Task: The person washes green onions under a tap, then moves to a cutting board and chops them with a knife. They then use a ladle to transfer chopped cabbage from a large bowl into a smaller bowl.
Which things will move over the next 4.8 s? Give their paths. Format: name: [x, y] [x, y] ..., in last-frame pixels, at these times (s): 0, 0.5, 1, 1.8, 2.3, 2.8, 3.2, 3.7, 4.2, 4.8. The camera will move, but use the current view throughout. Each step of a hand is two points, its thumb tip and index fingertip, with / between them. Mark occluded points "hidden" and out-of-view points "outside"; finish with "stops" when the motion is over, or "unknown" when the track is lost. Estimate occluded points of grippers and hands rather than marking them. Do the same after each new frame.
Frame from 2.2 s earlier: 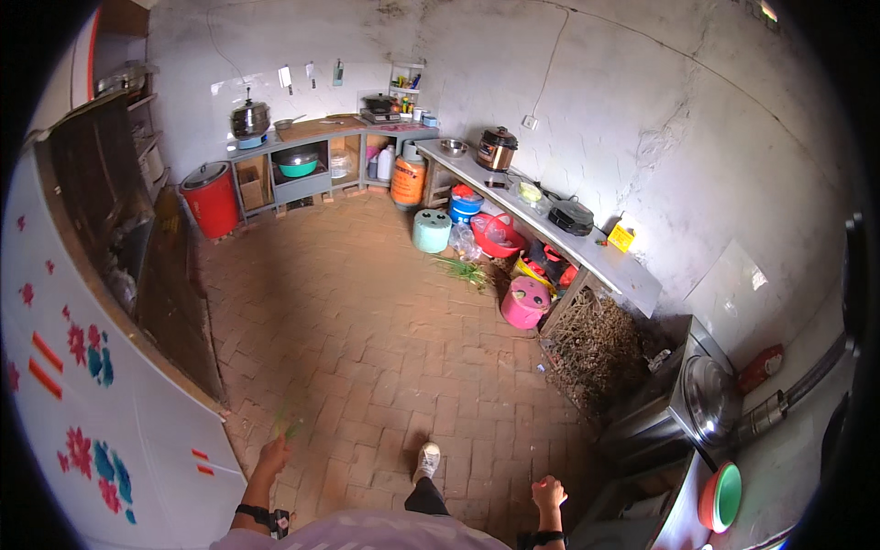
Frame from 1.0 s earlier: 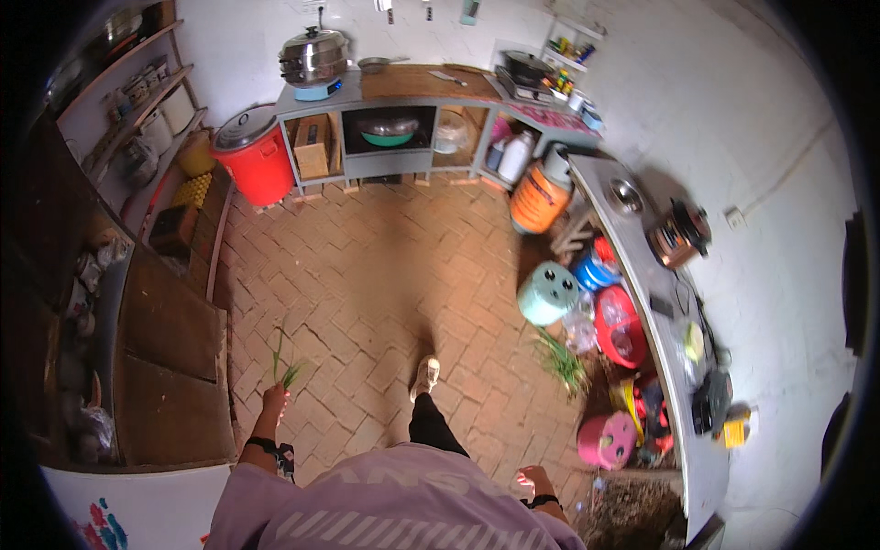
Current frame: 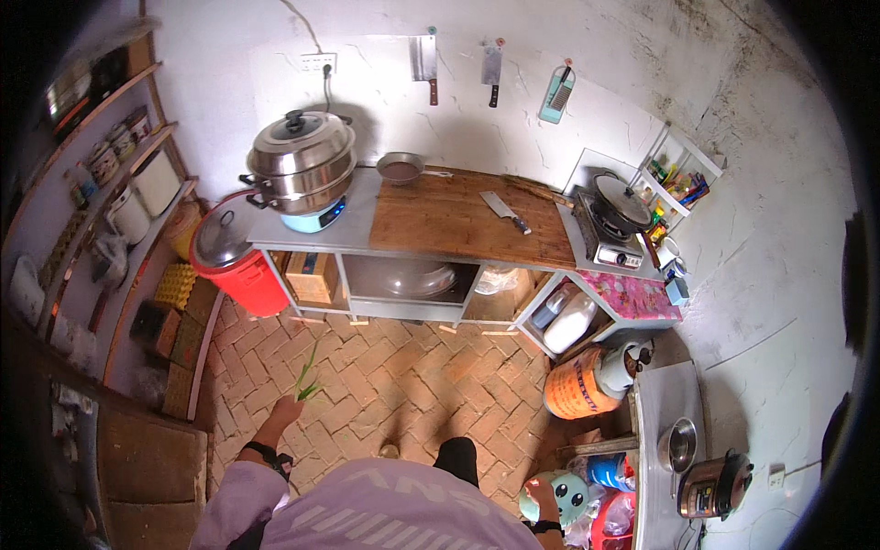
bunch of green onions: [305, 381] [320, 404] [366, 259] [515, 187] [485, 240] [478, 248] [479, 248] [491, 213] [496, 225] [503, 213]
black-handled cleaver: [502, 209] [502, 209] [500, 212] [527, 235] [528, 223] [500, 224] [496, 235] [535, 201] [562, 221] [557, 222]
left hand: [303, 406]/[294, 408] [326, 405]/[328, 410] [380, 278]/[374, 284] [508, 207]/[503, 211] [481, 261]/[472, 265] [470, 268]/[465, 275] [466, 269]/[462, 274] [485, 224]/[479, 227] [484, 234]/[481, 236] [489, 231]/[489, 225]
right hand: [522, 482]/[526, 483] [549, 331]/[549, 332] [524, 242]/[528, 235] [546, 253]/[548, 253] [546, 238]/[545, 238] [522, 234]/[522, 234] [518, 249]/[518, 246] [549, 221]/[551, 225] [573, 246]/[576, 252] [569, 245]/[573, 251]

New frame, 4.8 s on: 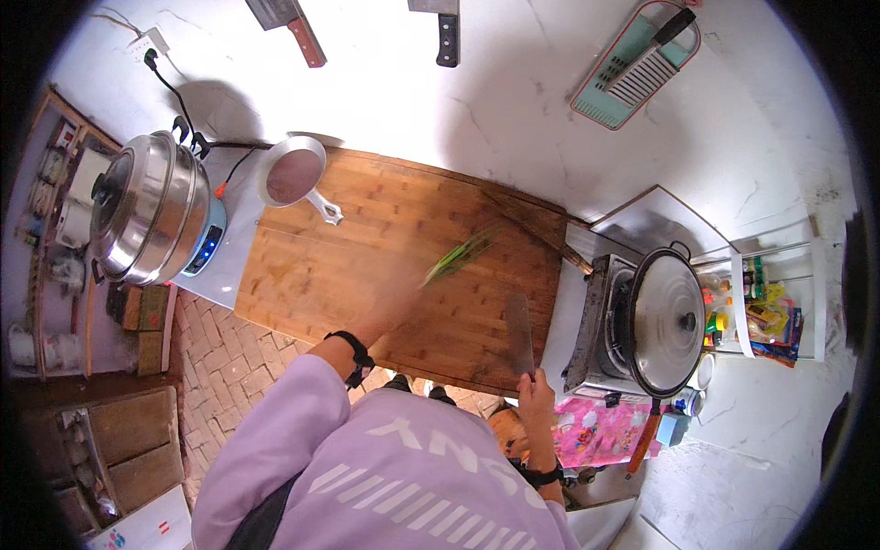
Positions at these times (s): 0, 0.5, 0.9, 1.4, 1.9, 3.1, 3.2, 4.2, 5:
bunch of green onions: [454, 260] [403, 297] [404, 295] [408, 296] [429, 286] [429, 298] [430, 298] [441, 303] [439, 305]
black-handled cleaver: [520, 337] [451, 317] [409, 318] [407, 315] [518, 317] [444, 318] [445, 318] [473, 311] [453, 306]
left hand: [415, 295]/[419, 282] [369, 324]/[371, 314] [372, 323]/[371, 320] [369, 324]/[366, 317] [418, 286]/[412, 272] [410, 318]/[412, 310] [410, 317]/[411, 309] [430, 318]/[431, 314] [427, 322]/[425, 318]
right hand: [525, 375]/[528, 382] [474, 353]/[480, 350] [435, 348]/[439, 343] [427, 342]/[433, 339] [519, 357]/[524, 358] [465, 354]/[469, 350] [465, 354]/[468, 349] [492, 348]/[497, 346] [470, 342]/[474, 337]

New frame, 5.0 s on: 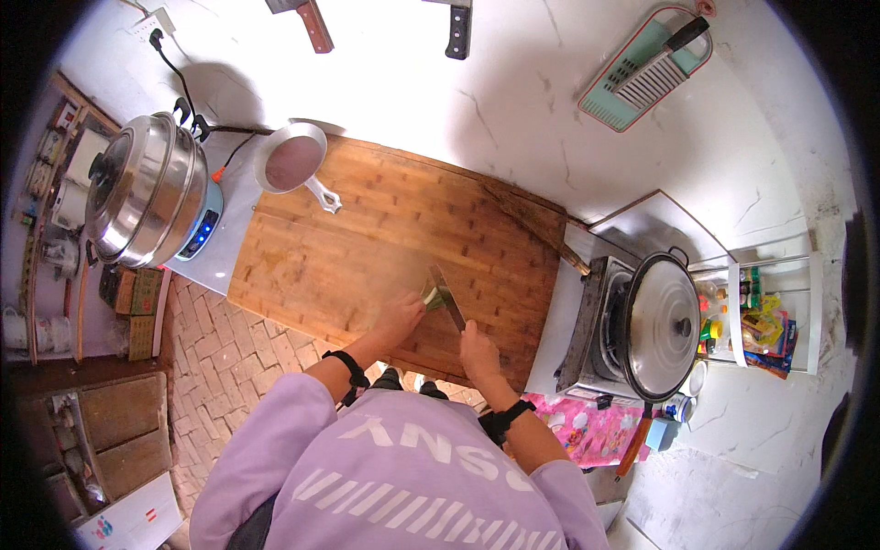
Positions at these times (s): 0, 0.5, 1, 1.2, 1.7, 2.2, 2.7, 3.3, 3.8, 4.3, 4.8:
black-handled cleaver: [448, 300] [442, 305] [438, 310] [438, 304] [433, 315] [423, 320] [424, 322] [421, 326] [419, 324] [411, 324] [416, 311]
left hand: [421, 315]/[420, 311] [420, 311]/[416, 308] [415, 317]/[416, 312] [413, 316]/[413, 312] [410, 319]/[407, 315] [406, 321]/[403, 318] [403, 328]/[401, 321] [398, 334]/[395, 328] [397, 336]/[392, 334] [394, 340]/[388, 339] [391, 340]/[388, 338]
right hand: [465, 337]/[469, 332] [454, 338]/[459, 334] [454, 341]/[457, 336] [455, 336]/[460, 333] [447, 343]/[452, 336] [443, 346]/[448, 342] [442, 345]/[449, 341] [438, 349]/[444, 344] [433, 350]/[435, 342] [435, 357]/[436, 348] [436, 346]/[442, 341]

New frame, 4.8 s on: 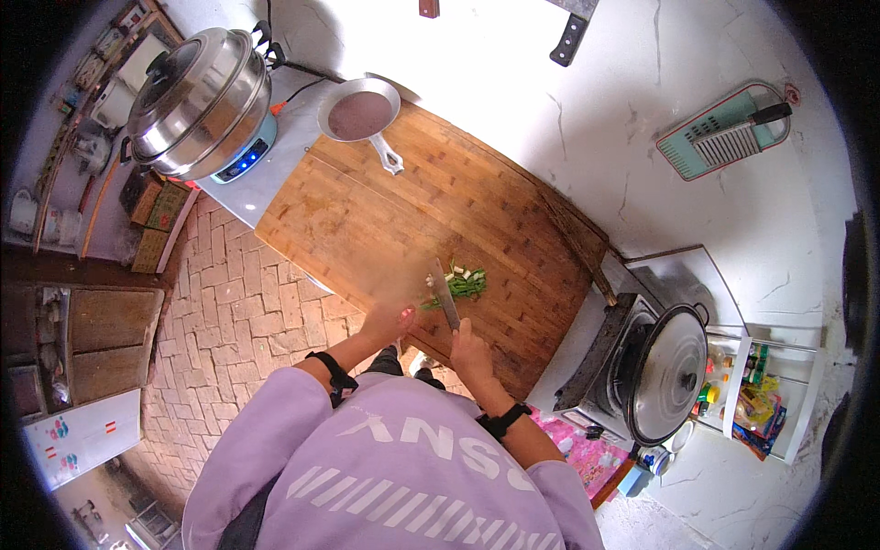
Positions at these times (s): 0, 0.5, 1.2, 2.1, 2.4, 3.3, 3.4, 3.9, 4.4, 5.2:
bunch of green onions: [458, 286] [458, 286] [456, 282] [469, 284] [477, 272] [461, 281] stops
black-handled cleaver: [444, 294] [437, 311] [482, 287] [490, 293] [480, 296] [515, 287] stops
brown straw brush: [582, 253] [582, 253] [582, 253] [582, 253] [582, 253] [582, 253] [582, 253] [582, 253] [582, 253] [586, 234]
left hand: [411, 316]/[408, 313] [402, 323]/[396, 320] [401, 320]/[398, 315] [446, 291]/[454, 276] [459, 289]/[459, 282] [345, 330]/[343, 323] [336, 346]/[334, 340] [304, 426]/[297, 420] [318, 487]/[317, 487] [263, 370]/[261, 370]
right hand: [455, 333]/[462, 331] [444, 348]/[453, 340] [491, 322]/[499, 319] [493, 325]/[503, 323] [489, 334]/[501, 324] [528, 308]/[521, 319] [523, 309]/[524, 316] [515, 305]/[522, 301] [303, 388]/[291, 368] [610, 276]/[610, 277]

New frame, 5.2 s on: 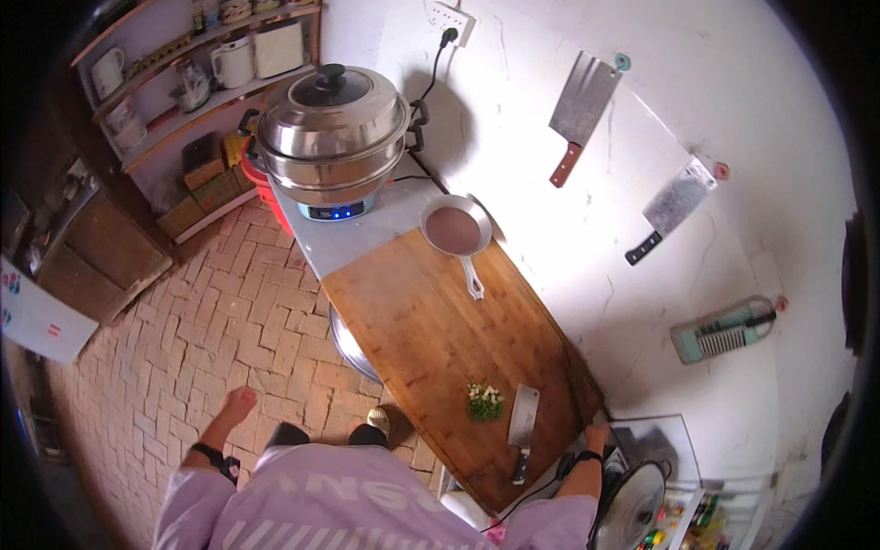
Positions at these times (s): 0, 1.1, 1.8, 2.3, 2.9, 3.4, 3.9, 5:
brown straw brush: [583, 392] [396, 219] [305, 285] [274, 265] [452, 355] [559, 376] [567, 357] [580, 371]
left hand: [254, 399]/[251, 398] [241, 386]/[240, 380] [234, 399]/[235, 394] [247, 375]/[248, 369] [279, 362]/[281, 355] [305, 400]/[306, 392] [301, 421]/[302, 412] [315, 413]/[318, 402]
right hand: [592, 430]/[591, 432] [395, 248]/[401, 244] [337, 312]/[342, 302] [298, 309]/[303, 288] [454, 397]/[474, 378] [566, 404]/[579, 391] [564, 399]/[581, 390] [504, 452]/[517, 453]

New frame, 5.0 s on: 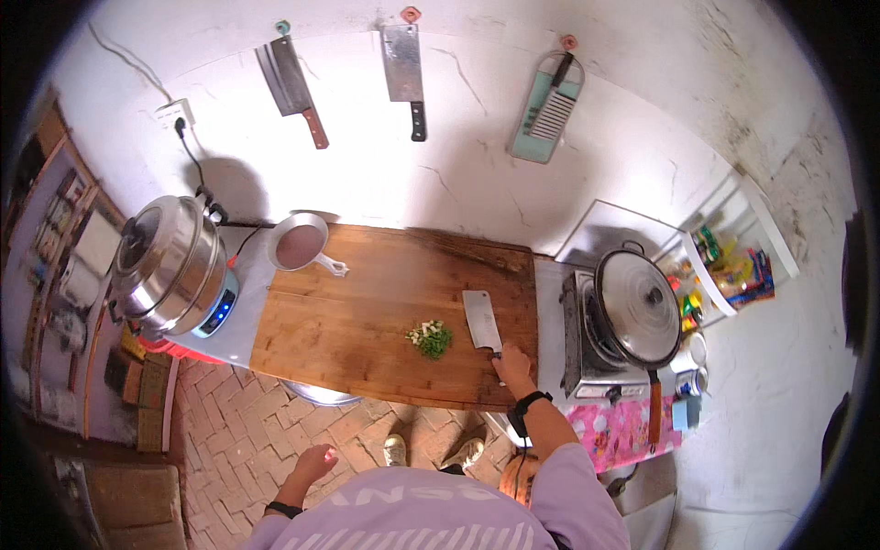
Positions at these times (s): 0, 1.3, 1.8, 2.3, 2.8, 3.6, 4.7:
round metal wok lid: [639, 307] [643, 310] [656, 312] [685, 484] [640, 521] [642, 535] [642, 535]
left hand: [337, 461]/[332, 452] [415, 428]/[415, 420] [409, 413]/[412, 408] [461, 428]/[465, 421] [517, 484]/[517, 474] [518, 478]/[519, 467] [506, 495]/[512, 491]
right hand: [492, 358]/[504, 349] [639, 295]/[645, 278] [657, 286]/[659, 281] [690, 488]/[696, 484] [636, 527]/[638, 527] [642, 513]/[640, 511] outside

